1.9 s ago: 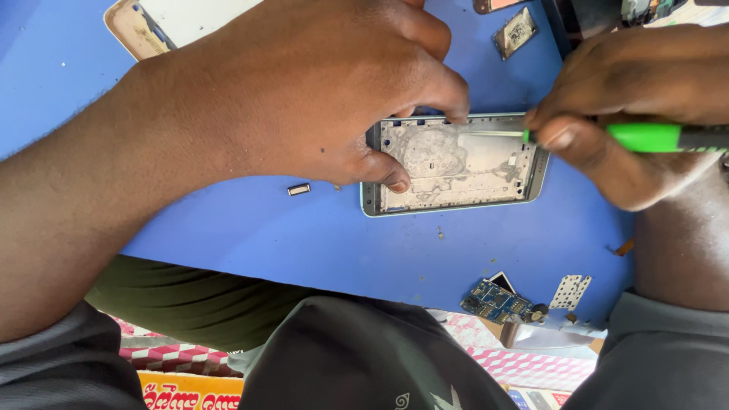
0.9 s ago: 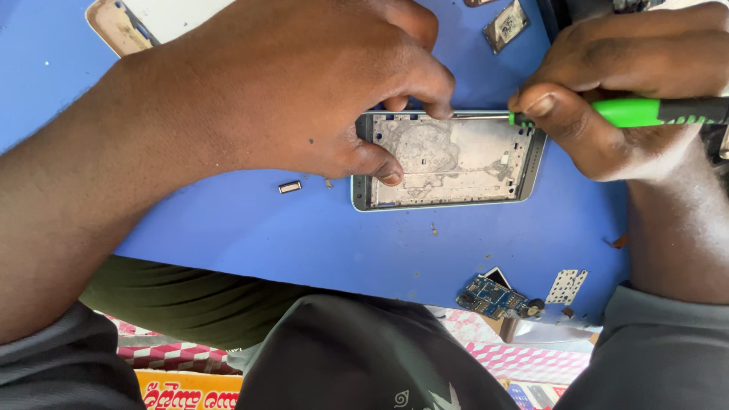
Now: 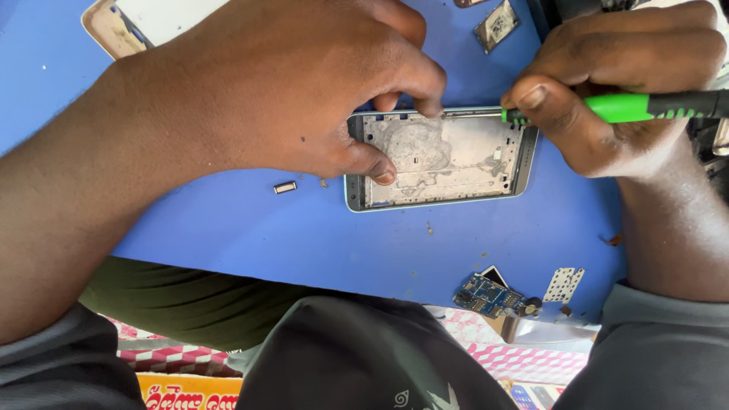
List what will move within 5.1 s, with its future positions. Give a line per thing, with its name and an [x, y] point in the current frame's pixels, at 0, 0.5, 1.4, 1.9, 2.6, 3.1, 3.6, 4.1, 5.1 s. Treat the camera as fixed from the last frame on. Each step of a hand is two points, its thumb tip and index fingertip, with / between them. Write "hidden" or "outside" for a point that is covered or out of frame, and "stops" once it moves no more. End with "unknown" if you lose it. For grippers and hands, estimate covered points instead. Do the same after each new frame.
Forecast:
green and black screwdriver: [615, 108] [619, 102] [616, 103] [602, 110] [608, 106] [600, 115] [609, 108] [588, 118] [603, 110]
right hand: [522, 88]/[533, 92] [531, 77]/[530, 84] [529, 80]/[531, 84] [508, 98]/[518, 91] [515, 92]/[532, 92] [500, 104]/[515, 98] [515, 92]/[530, 92] [491, 110]/[510, 103] [510, 98]/[525, 95]

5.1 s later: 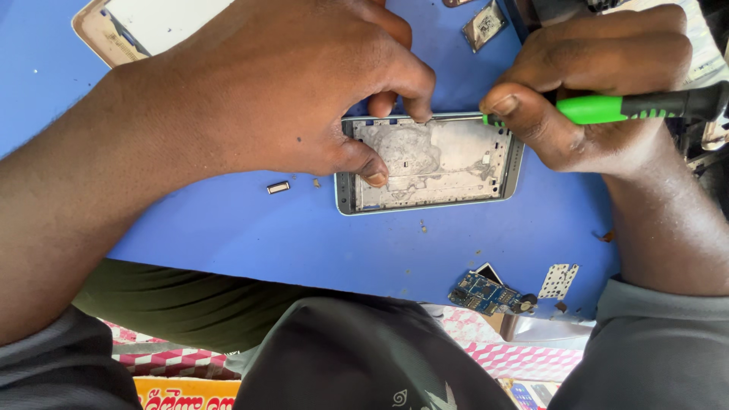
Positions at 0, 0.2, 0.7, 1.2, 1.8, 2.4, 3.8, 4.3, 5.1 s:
green and black screwdriver: [589, 109] [596, 105] [589, 110] [588, 109] [579, 113] [581, 111] [616, 103] [615, 104] [602, 118]
left hand: [367, 174]/[405, 119] [367, 175]/[403, 119] [368, 177]/[404, 120] [367, 178]/[402, 117] [368, 173]/[398, 113] [364, 171]/[394, 117] [364, 175]/[390, 117] [366, 174]/[391, 118] [358, 171]/[380, 114]
right hand: [499, 99]/[514, 96] [497, 98]/[510, 95] [498, 100]/[516, 96] [493, 100]/[508, 94] [479, 109]/[496, 97] [482, 105]/[497, 96] [519, 84]/[538, 100] [529, 79]/[539, 101] [508, 124]/[513, 112]

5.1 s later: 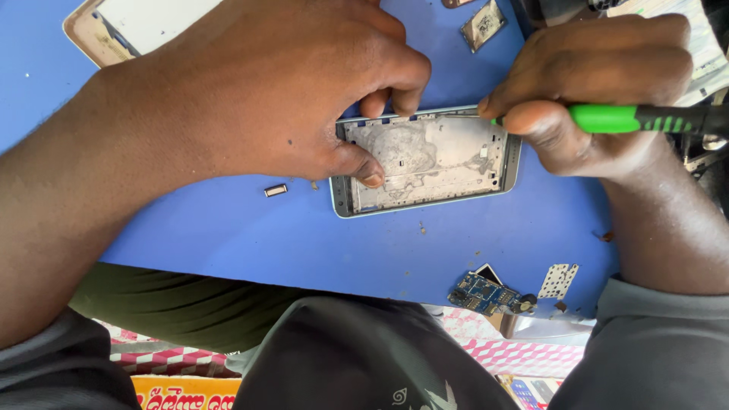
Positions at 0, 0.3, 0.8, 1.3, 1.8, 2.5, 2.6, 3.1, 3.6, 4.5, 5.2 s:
disassembled smartphone chassis: [426, 161] [433, 163] [465, 135] [469, 100] [423, 167] [424, 162] [426, 163] [426, 161] [426, 162] [430, 155] [428, 154]
green and black screwdriver: [604, 118] [647, 101] [679, 34] [715, 35] [661, 119] [587, 124] [589, 125] [586, 126] [582, 121] [581, 121] [589, 117]
left hand: [356, 172]/[378, 114] [365, 179]/[398, 108] [386, 169]/[429, 161] [404, 147]/[438, 108] [379, 181]/[434, 103] [376, 199]/[431, 75] [377, 199]/[432, 73] [380, 201]/[425, 69] [382, 205]/[421, 69] [387, 203]/[426, 67] [385, 197]/[422, 66]
right hand: [507, 125]/[513, 111] [535, 104]/[540, 77] [709, 46]/[630, 45] [662, 69]/[624, 60] [548, 121]/[542, 101] [499, 114]/[504, 83] [496, 108]/[506, 80] [502, 115]/[505, 95] [498, 101]/[508, 85] [501, 92]/[513, 83] [500, 99]/[510, 86]

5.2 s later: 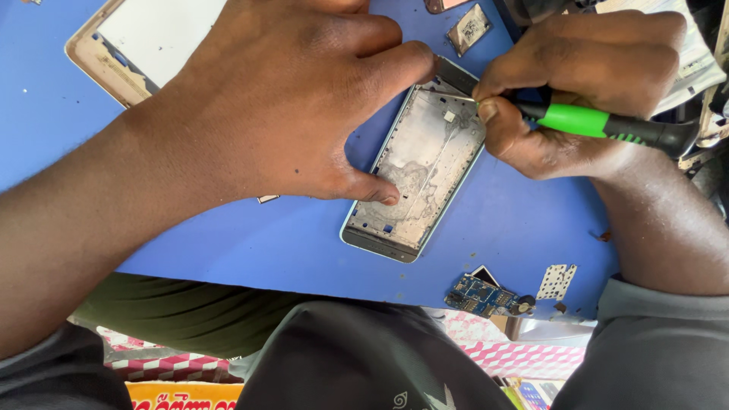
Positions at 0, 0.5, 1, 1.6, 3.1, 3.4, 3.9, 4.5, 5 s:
right hand: [487, 105]/[496, 92] [484, 99]/[492, 85] [484, 102]/[490, 89] [487, 102]/[497, 88] [476, 106]/[485, 97] [478, 105]/[481, 100] [480, 108]/[488, 98] [481, 105]/[489, 95] [478, 110]/[483, 97]

